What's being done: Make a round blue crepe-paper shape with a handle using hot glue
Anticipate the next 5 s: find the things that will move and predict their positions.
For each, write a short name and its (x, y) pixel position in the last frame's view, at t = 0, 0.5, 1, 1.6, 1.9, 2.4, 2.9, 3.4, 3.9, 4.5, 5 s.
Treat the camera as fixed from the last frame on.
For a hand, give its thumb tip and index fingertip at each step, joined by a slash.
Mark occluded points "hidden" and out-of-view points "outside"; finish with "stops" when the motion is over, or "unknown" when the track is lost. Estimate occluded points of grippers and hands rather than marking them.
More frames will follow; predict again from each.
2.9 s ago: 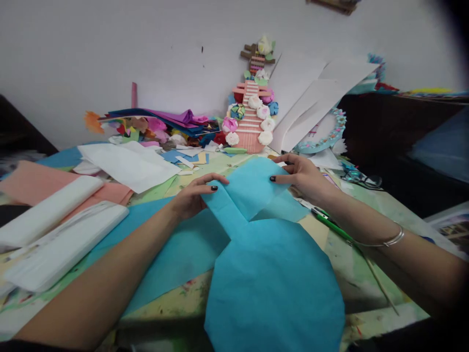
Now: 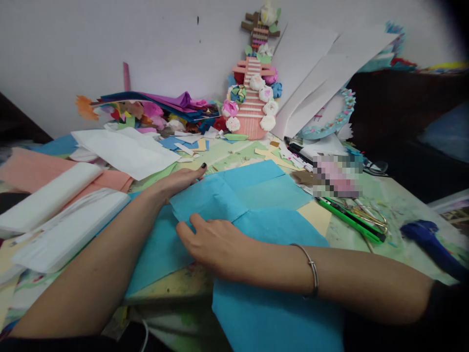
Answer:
round blue crepe-paper shape with handle: (267, 269) (271, 267) (266, 256) (259, 247) (258, 247) (260, 247) (262, 246) (262, 247) (262, 253) (261, 246) (258, 243)
left hand: (213, 171)/(206, 183) (201, 194)/(192, 196) (201, 167)/(203, 166) (218, 178)/(219, 177) (215, 178)/(214, 178) (214, 178)/(209, 175) (213, 180)/(208, 178) (215, 164)/(205, 165) (285, 145)/(278, 147) (268, 148)/(258, 153) (220, 167)/(209, 168)
right hand: (195, 241)/(186, 237) (254, 209)/(251, 202) (264, 205)/(268, 208) (265, 200)/(272, 206) (264, 200)/(268, 206) (267, 199)/(267, 205) (270, 199)/(269, 204) (267, 202)/(267, 207) (264, 204)/(259, 209) (267, 199)/(276, 208) (271, 194)/(271, 202)

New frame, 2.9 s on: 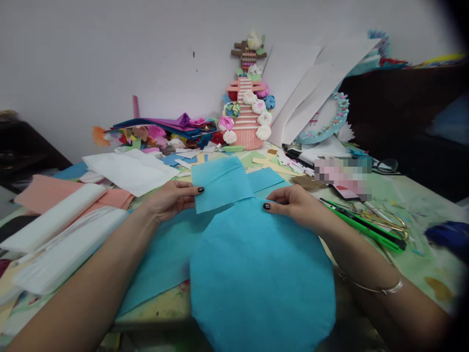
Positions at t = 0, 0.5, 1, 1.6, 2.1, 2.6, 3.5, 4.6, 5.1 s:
round blue crepe-paper shape with handle: (258, 259) (257, 261) (256, 267) (254, 260) (253, 256) (251, 253) (227, 267) (236, 265) (237, 277)
left hand: (204, 191)/(200, 190) (205, 175)/(195, 177) (271, 151)/(264, 153) (251, 154)/(241, 160) (209, 178)/(200, 180) (206, 187)/(201, 187) (238, 179)/(242, 186) unknown
right hand: (263, 206)/(264, 212) (260, 210)/(262, 216) (258, 213)/(255, 218) (262, 208)/(272, 216) (264, 201)/(267, 210) unknown

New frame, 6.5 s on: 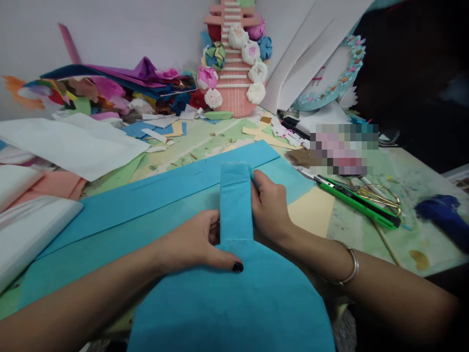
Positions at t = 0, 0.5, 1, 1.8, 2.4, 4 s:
round blue crepe-paper shape with handle: (234, 291) (231, 286) (231, 290) (241, 287) (249, 284) hidden
left hand: (246, 267)/(255, 232) (240, 272)/(255, 228) (244, 262)/(251, 201) (257, 195)/(246, 171) (260, 215)/(259, 191) unknown
right hand: (250, 181)/(252, 193) (247, 185)/(244, 190) (250, 186)/(247, 190) (251, 181)/(251, 191) (257, 176)/(257, 187) (316, 132)/(299, 137)

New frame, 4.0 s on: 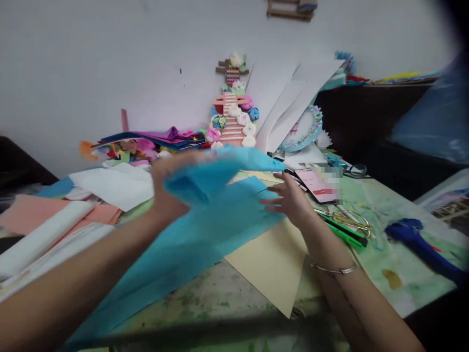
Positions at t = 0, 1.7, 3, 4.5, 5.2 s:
round blue crepe-paper shape with handle: hidden (232, 217) (222, 221) (223, 218) (226, 218)
right hand: (280, 174)/(274, 176) (257, 209)/(256, 193) (221, 259)/(215, 264) (215, 294)/(211, 268) (218, 310)/(211, 265)

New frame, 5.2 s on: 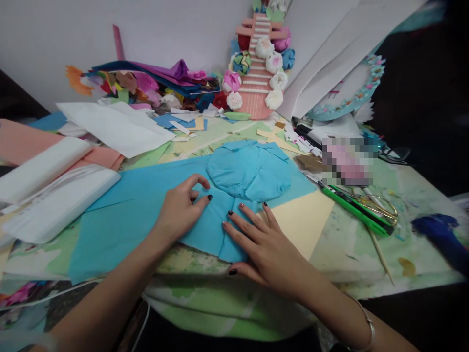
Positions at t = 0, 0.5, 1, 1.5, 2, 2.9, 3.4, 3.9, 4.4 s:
round blue crepe-paper shape with handle: (244, 182) (246, 183) (245, 183) (244, 181) (246, 181) (246, 181) (260, 181) (283, 165) (280, 140)
left hand: (210, 196)/(207, 191) (219, 197)/(212, 189) (220, 197)/(214, 186) (222, 194)/(220, 179) (221, 198)/(211, 176) (215, 202)/(210, 178) (236, 214)/(237, 200) (282, 189)/(288, 173) (262, 165)/(277, 160)
right hand: (231, 269)/(223, 226) (259, 205)/(265, 216) (252, 205)/(256, 213) (252, 206)/(255, 212) (251, 214)/(253, 213) (219, 278)/(220, 240) (289, 243)/(280, 228) (319, 214)/(311, 182) (318, 158)/(292, 117)

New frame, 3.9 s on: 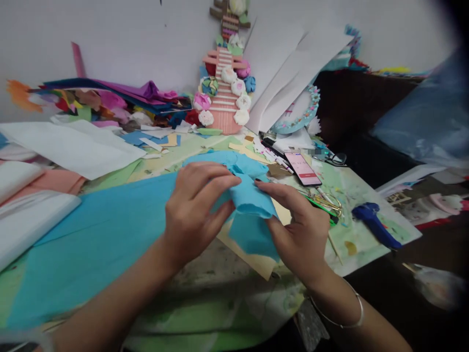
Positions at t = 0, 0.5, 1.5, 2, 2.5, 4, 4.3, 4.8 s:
round blue crepe-paper shape with handle: (238, 178) (229, 161) (223, 133) (229, 169) (225, 180) (227, 191) (223, 193) (221, 191)
left hand: (238, 198)/(240, 184) (219, 180)/(222, 178) (170, 143)/(175, 142) (165, 192)/(173, 195) (216, 227)/(206, 222) (226, 212)/(226, 216) (219, 219)/(211, 224) (214, 213)/(204, 217)
right hand: (271, 214)/(259, 190) (261, 171)/(237, 144) (287, 136)/(270, 130) (289, 216)/(272, 222) (238, 269)/(232, 268) (241, 221)/(231, 219) (245, 227)/(241, 222) (222, 223)/(221, 210)

